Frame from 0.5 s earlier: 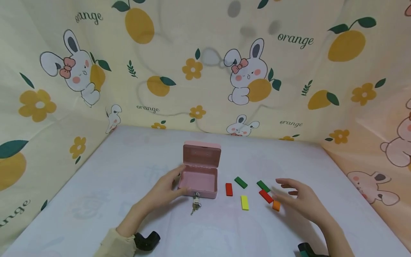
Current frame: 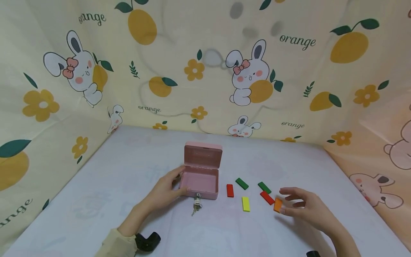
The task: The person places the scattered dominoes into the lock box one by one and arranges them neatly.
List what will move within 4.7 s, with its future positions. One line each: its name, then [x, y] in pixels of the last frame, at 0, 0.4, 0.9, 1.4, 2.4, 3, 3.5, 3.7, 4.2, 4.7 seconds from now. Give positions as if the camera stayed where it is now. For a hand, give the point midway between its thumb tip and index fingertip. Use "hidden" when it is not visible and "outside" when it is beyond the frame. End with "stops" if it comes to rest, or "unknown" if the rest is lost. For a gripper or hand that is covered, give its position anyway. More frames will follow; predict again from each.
orange domino: [277, 206] [277, 206] [277, 206] [277, 205] [277, 205] [278, 204] [277, 200] [275, 195] [265, 190] [248, 181]
right hand: [282, 199] [283, 201] [282, 204] [281, 205] [279, 205] [280, 204] [280, 198] [278, 194] [268, 189] [251, 182]

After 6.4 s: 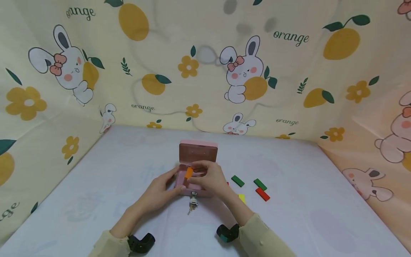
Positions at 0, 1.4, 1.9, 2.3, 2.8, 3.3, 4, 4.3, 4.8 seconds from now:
orange domino: [189, 173] [181, 179] stops
right hand: [193, 172] [187, 176] [186, 176] [186, 176] [185, 176] [187, 175] [194, 172] [197, 171] [205, 169]

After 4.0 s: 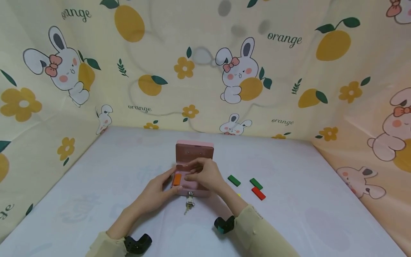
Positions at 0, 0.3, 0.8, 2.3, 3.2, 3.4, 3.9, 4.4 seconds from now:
right hand: [190, 172] [194, 171] [202, 169] [242, 188] [241, 199] stops

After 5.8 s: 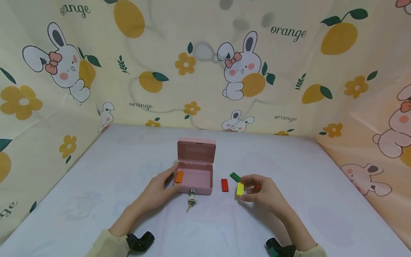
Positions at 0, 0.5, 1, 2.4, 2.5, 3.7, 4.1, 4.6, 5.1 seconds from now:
yellow domino: [240, 189] [238, 185] [234, 187] [216, 177] [214, 177] [202, 174] [199, 172] [190, 172] [185, 176]
right hand: [243, 188] [241, 185] [237, 187] [219, 177] [217, 177] [205, 174] [203, 173] [195, 172] [189, 174]

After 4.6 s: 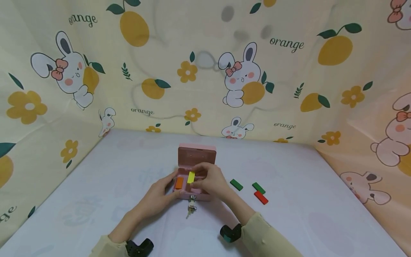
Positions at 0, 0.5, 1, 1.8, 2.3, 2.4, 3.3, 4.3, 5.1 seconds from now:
yellow domino: [191, 177] [186, 181] stops
right hand: [195, 177] [189, 179] [188, 182] [188, 182] [188, 182] [188, 182] [189, 182] [225, 181] [229, 189]

